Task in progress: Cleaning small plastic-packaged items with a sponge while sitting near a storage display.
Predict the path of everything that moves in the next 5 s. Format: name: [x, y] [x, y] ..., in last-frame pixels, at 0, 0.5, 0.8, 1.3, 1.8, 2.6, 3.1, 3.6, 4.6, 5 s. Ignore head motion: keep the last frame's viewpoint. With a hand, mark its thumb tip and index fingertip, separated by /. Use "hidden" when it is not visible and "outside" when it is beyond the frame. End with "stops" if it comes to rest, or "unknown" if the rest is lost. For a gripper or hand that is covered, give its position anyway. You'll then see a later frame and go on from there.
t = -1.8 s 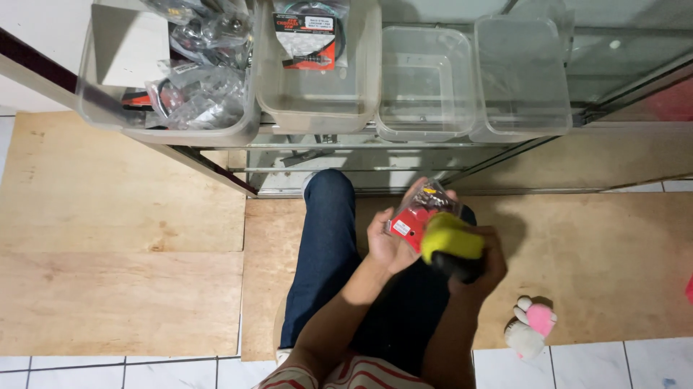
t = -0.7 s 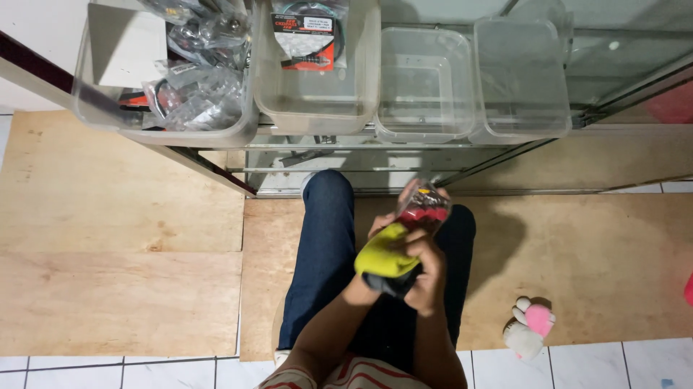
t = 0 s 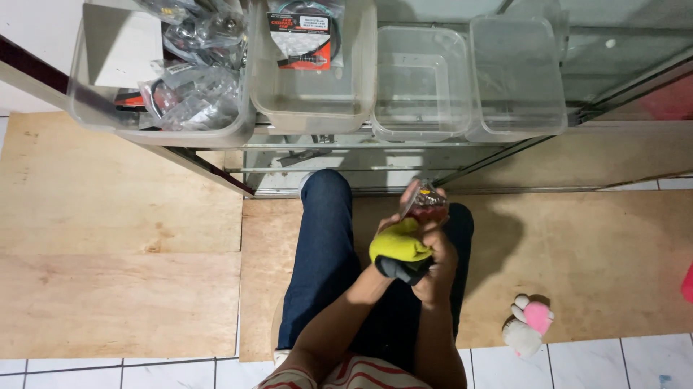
red and clear plastic package of small parts: [423, 207] [413, 213] [431, 213] [424, 214] [437, 212] [417, 240] [408, 247] [409, 223] [423, 207] [452, 213]
yellow and dark gray cleaning sponge: [401, 252] [440, 238] [407, 253] [444, 243] [426, 250] [451, 240] [443, 240] [456, 226] [404, 251] [431, 245]
left hand: [390, 217]/[415, 184] [383, 213]/[415, 180] [400, 216]/[430, 190] [399, 222]/[427, 186] [403, 217]/[439, 193] [408, 234]/[435, 215] [407, 236]/[421, 236] [385, 225]/[422, 196] [391, 213]/[422, 206] [391, 214]/[437, 213]
right hand: [393, 255]/[416, 249] [448, 235]/[460, 239] [410, 260]/[423, 249] [438, 236]/[461, 248] [426, 242]/[438, 244] [443, 233]/[466, 242] [439, 235]/[458, 236] [445, 224]/[467, 221] [414, 239]/[424, 234] [420, 240]/[446, 234]

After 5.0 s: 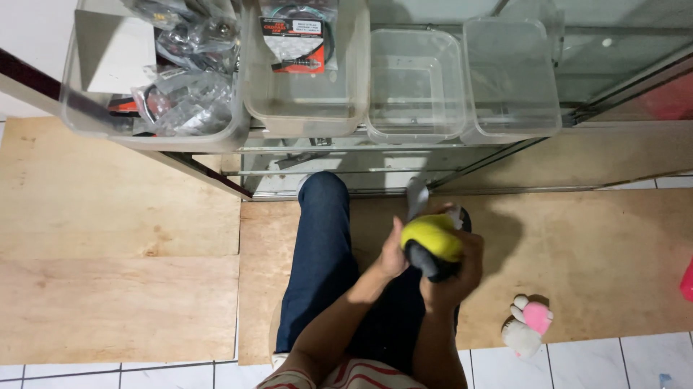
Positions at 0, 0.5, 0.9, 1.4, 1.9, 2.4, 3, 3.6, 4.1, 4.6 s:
red and clear plastic package of small parts: [453, 215] [414, 212] [409, 215] [398, 208] [396, 211] [398, 212] [405, 209] [407, 206] [383, 192] [401, 201]
yellow and dark gray cleaning sponge: [432, 246] [395, 258] [449, 235] [433, 232] [436, 234] [437, 238] [465, 287] [398, 255] [415, 228] [439, 242]
left hand: [392, 216]/[438, 215] [360, 200]/[420, 180] [383, 217]/[407, 176] [367, 208]/[398, 171] [363, 216]/[391, 172] [367, 218]/[391, 172] [385, 206]/[384, 191] [381, 209]/[403, 196] [363, 200]/[379, 173] [368, 193]/[397, 191]
right hand: [421, 242]/[447, 236] [392, 259]/[401, 247] [439, 228]/[461, 231] [435, 236]/[438, 231] [444, 237]/[447, 235] [445, 237]/[446, 236] [439, 233]/[441, 224] [413, 243]/[402, 220] [431, 231]/[428, 224] [466, 237]/[453, 230]

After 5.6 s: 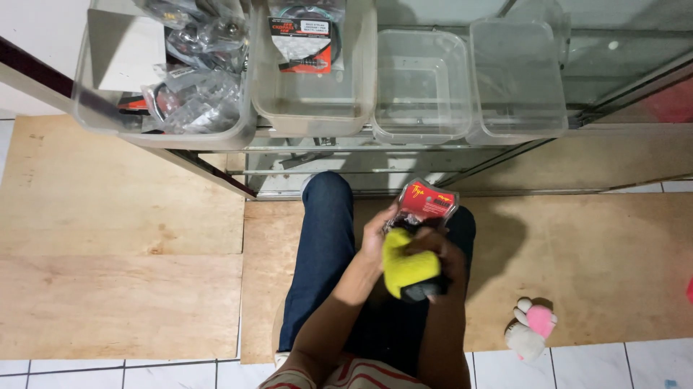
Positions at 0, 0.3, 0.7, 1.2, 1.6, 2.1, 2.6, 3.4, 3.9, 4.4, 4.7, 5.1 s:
red and clear plastic package of small parts: [422, 211] [425, 210] [425, 214] [420, 216] [424, 212] [424, 212] [432, 215] [433, 237] [425, 225] [418, 219] [420, 211] [422, 209]
yellow and dark gray cleaning sponge: [413, 266] [406, 252] [435, 247] [445, 249] [408, 267] [398, 254] [410, 259] [478, 247] [449, 245] [439, 250] [403, 262] [392, 251]
left hand: [392, 209]/[412, 208] [393, 210]/[415, 198] [403, 214]/[423, 199] [398, 214]/[421, 200] [395, 209]/[415, 198] [396, 207]/[414, 193] [407, 212]/[437, 198] [423, 227]/[447, 211] [414, 223]/[442, 204] [398, 213]/[424, 193] [389, 202]/[413, 191] [392, 204]/[417, 208]
right hand: [419, 247]/[418, 244] [419, 249]/[420, 248] [449, 240]/[445, 238] [466, 244]/[462, 245] [422, 243]/[417, 252] [403, 258]/[409, 252] [440, 268]/[418, 251] [496, 249]/[496, 244] [466, 239]/[465, 239] [454, 244]/[453, 241] [427, 250]/[413, 251] [397, 250]/[400, 247]

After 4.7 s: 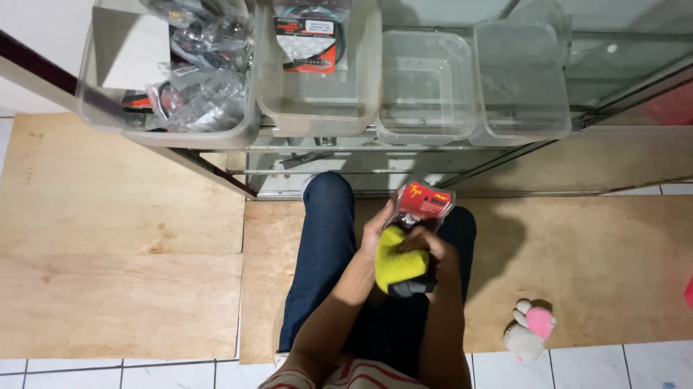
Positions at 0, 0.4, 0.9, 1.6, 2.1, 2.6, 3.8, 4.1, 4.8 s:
red and clear plastic package of small parts: [419, 211] [421, 209] [424, 212] [429, 216] [431, 218] stops
yellow and dark gray cleaning sponge: [403, 261] [391, 250] [393, 253] [412, 265] [421, 264] [409, 272] [442, 248] [398, 269] [409, 282]
left hand: [388, 202]/[412, 192] [391, 204]/[416, 208] [393, 207]/[421, 206] [398, 209]/[422, 200] [405, 211]/[434, 207] [403, 212]/[426, 204] [420, 224]/[439, 210] [403, 217]/[421, 206] [401, 213]/[421, 206]
right hand: [427, 249]/[412, 251] [396, 250]/[399, 247] [395, 252]/[404, 250] [429, 246]/[430, 246] [430, 248]/[433, 247] [427, 264]/[426, 266] [462, 242]/[462, 245] [446, 243]/[441, 247] [428, 271]/[421, 260]

